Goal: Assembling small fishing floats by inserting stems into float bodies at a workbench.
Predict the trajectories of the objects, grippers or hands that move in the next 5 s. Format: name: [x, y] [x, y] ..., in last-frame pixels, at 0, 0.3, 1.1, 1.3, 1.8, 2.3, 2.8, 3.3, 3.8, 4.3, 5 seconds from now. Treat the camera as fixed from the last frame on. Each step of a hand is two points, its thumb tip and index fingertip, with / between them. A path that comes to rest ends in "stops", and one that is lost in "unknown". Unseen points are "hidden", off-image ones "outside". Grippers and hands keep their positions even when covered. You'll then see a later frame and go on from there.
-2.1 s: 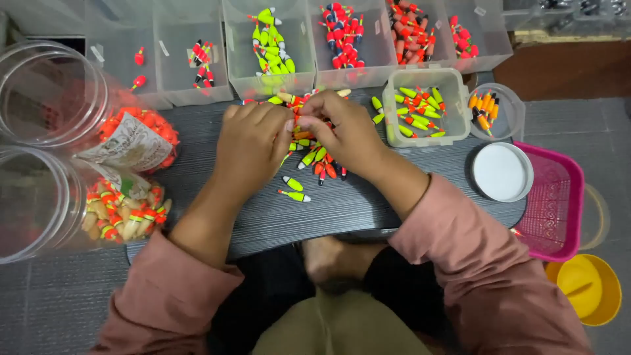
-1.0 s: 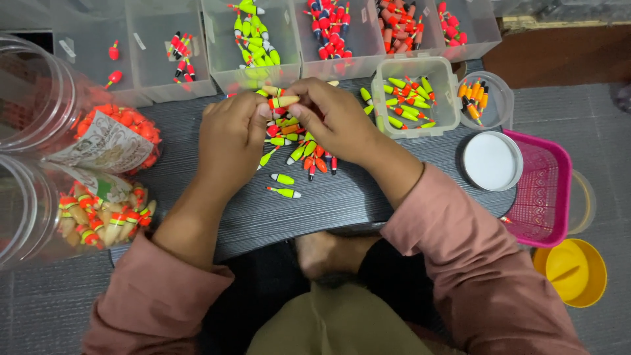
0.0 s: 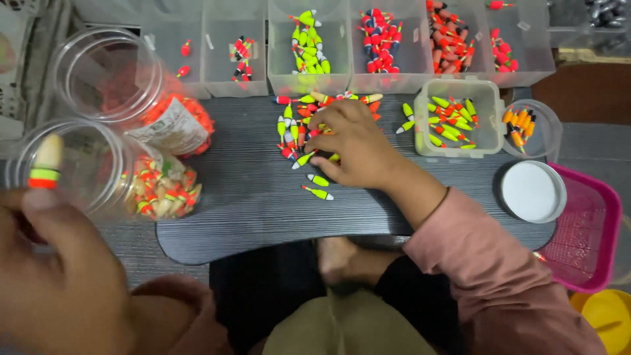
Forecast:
neon yellow float with white tip: hidden hidden [320, 116] [324, 117] [326, 99] hidden hidden hidden hidden hidden hidden
neon yellow float with white tip: hidden hidden hidden hidden [322, 145] [318, 147] [326, 112] [337, 105] [334, 108] hidden hidden
left hand: [35, 203]/[53, 213] [54, 175]/[68, 186] [323, 120]/[319, 118] [320, 115]/[319, 117] [319, 99]/[315, 96] [310, 113]/[313, 99] [311, 117]/[316, 108] [322, 108]/[322, 104] [322, 105]/[320, 104] [275, 68]/[281, 67] [325, 123]/[324, 115]
right hand: [313, 161]/[311, 151] [313, 150]/[315, 149] [334, 118]/[329, 114] [335, 117]/[330, 118] [344, 105]/[337, 105] [319, 156]/[325, 141] [331, 119]/[334, 104] [335, 113]/[338, 95] [336, 112]/[338, 112] [327, 145]/[330, 142] [331, 133]/[331, 118]

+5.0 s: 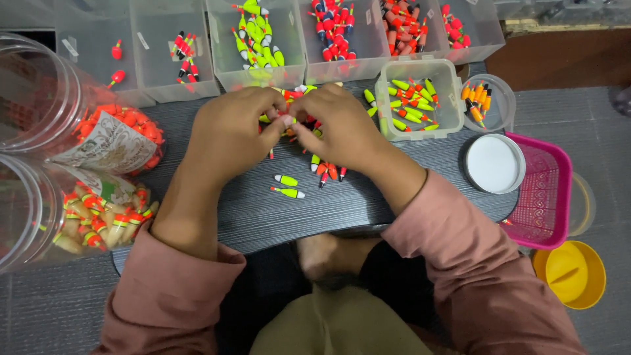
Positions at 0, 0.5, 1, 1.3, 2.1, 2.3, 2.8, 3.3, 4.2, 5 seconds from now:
neon yellow float with white tip and red stem: [291, 192] [291, 192] [291, 192] [291, 192] [283, 198] [280, 149] [295, 106] [297, 100] hidden hidden
short neon yellow float with white tip: [286, 179] [286, 179] [286, 179] [286, 179] [272, 178] [258, 162] stops
left hand: [284, 120]/[282, 112] [279, 109]/[285, 110] [284, 104]/[287, 109] [285, 105]/[286, 107] [236, 70]/[238, 66] [267, 91]/[268, 85] [285, 103]/[285, 108] [284, 100]/[285, 102] [268, 94]/[271, 79] [282, 102]/[285, 104]
right hand: [293, 130]/[290, 115] [298, 106]/[295, 96] [302, 102]/[297, 105] [296, 107]/[295, 99] [290, 206]/[290, 192] [284, 160]/[287, 147] [298, 108]/[300, 103] [301, 105]/[299, 99] [301, 129]/[297, 117] [300, 101]/[296, 90]

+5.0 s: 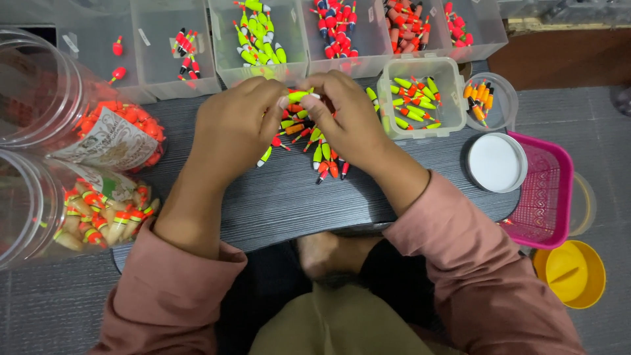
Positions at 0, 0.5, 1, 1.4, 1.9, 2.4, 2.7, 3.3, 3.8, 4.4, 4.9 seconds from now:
neon yellow float with white tip: hidden hidden hidden hidden hidden [291, 104] [298, 109] [300, 87] hidden hidden hidden
left hand: [285, 99]/[288, 101] [281, 98]/[284, 101] [287, 105]/[286, 109] [246, 73]/[241, 53] [280, 125]/[276, 118] [291, 117]/[290, 99] [289, 107]/[293, 106] [291, 96]/[287, 84] [251, 79]/[243, 54] [291, 103]/[292, 103] [275, 122]/[274, 110]
right hand: [303, 98]/[299, 87] [303, 99]/[300, 93] [310, 94]/[307, 106] [293, 119]/[289, 112] [291, 137]/[292, 119] [308, 102]/[296, 93] [307, 98]/[295, 95] [319, 82]/[313, 64] [298, 117]/[299, 110] [296, 109]/[298, 92] [317, 110]/[314, 98]

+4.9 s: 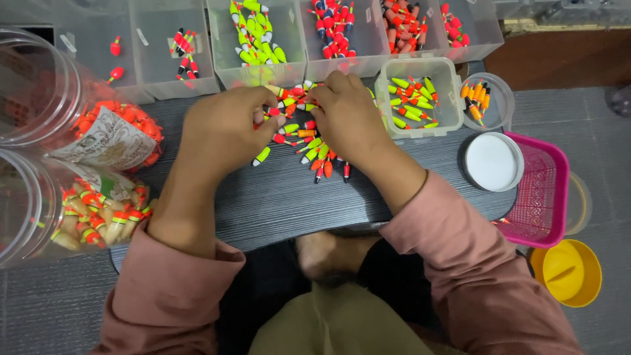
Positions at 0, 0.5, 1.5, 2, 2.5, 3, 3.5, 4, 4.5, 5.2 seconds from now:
neon yellow float with white tip: [307, 106] [290, 105] [311, 101] [296, 87] hidden hidden hidden hidden hidden hidden
neon yellow float with white tip: hidden hidden hidden hidden [309, 147] [301, 97] [301, 99] [302, 97] [301, 96] hidden
left hand: [274, 121]/[273, 110] [283, 112]/[285, 101] [302, 102]/[302, 105] [289, 93]/[288, 85] [238, 69]/[237, 47] [291, 99]/[296, 97] [302, 105]/[298, 94] [298, 103]/[295, 94] [298, 105]/[297, 90] [233, 64]/[231, 48]
right hand: [315, 110]/[313, 98] [300, 112]/[300, 100] [322, 85]/[324, 73] [312, 84]/[310, 86] [306, 164]/[298, 150] [313, 97]/[317, 93] [313, 89]/[312, 103] [315, 88]/[311, 109] [319, 84]/[312, 110] [305, 159]/[326, 143]

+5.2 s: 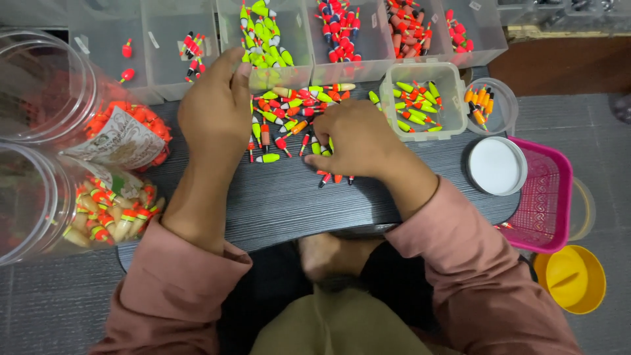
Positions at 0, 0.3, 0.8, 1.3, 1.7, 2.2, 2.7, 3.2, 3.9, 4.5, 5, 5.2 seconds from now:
neon yellow float with white tip: [315, 146] [301, 120] [308, 103] [307, 100] [307, 97] hidden hidden hidden hidden hidden hidden hidden
neon yellow float with white tip: [329, 143] [329, 143] [329, 143] [329, 143] [329, 143] [324, 141] [310, 115] [318, 102] [316, 103] hidden hidden hidden
neon yellow float with white tip: [325, 153] [325, 153] [325, 153] [325, 153] [325, 153] [325, 153] [325, 153] [325, 153] [325, 153] [325, 153] [336, 152] [340, 154]
left hand: [242, 68]/[239, 52] [292, 99]/[289, 85] [300, 103]/[303, 107] [299, 101]/[301, 104] [297, 95]/[301, 103] [246, 72]/[237, 43] [295, 108]/[298, 117] [305, 106]/[312, 96] [311, 111]/[310, 102] [251, 70]/[245, 48] [282, 88]/[286, 68] [292, 97]/[303, 81]
right hand: [309, 161]/[330, 146] [305, 132]/[306, 118] [311, 106]/[307, 103] [317, 95]/[316, 110] [319, 91]/[316, 108] [322, 144]/[335, 139] [309, 121]/[310, 109] [332, 90]/[322, 82] [329, 88]/[320, 82] [310, 118]/[322, 97] [332, 155]/[345, 147] [334, 162]/[341, 151]

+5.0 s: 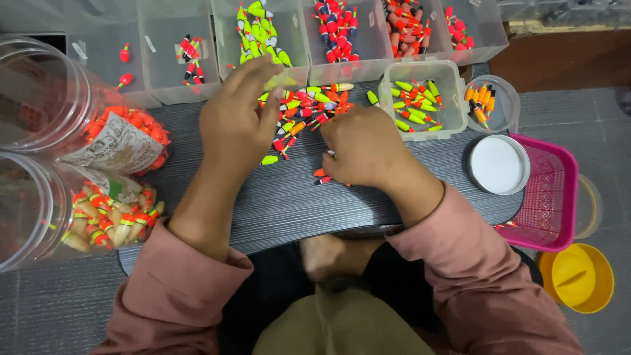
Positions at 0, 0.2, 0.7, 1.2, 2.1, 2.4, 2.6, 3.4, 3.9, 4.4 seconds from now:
neon yellow float with white tip: [331, 154] [335, 157] [310, 111] [322, 112] [310, 93] [308, 95] [269, 68] hidden hidden hidden
slim neon yellow float: hidden hidden hidden hidden hidden hidden hidden hidden [309, 117] [295, 101]
left hand: [278, 89]/[282, 70] [288, 99]/[299, 83] [300, 107]/[309, 122] [310, 112]/[316, 126] [302, 104]/[301, 95] [294, 104]/[297, 94] [264, 80]/[256, 71] [259, 80]/[260, 62] [295, 119]/[299, 96] [294, 105]/[298, 92]
right hand: [331, 156]/[344, 148] [333, 163]/[340, 152] [312, 113]/[312, 101] [334, 90]/[323, 83] [326, 86]/[327, 86] [320, 91]/[322, 97] [317, 104]/[327, 100] [332, 111]/[320, 92] [301, 123]/[299, 107] [308, 105]/[305, 117]

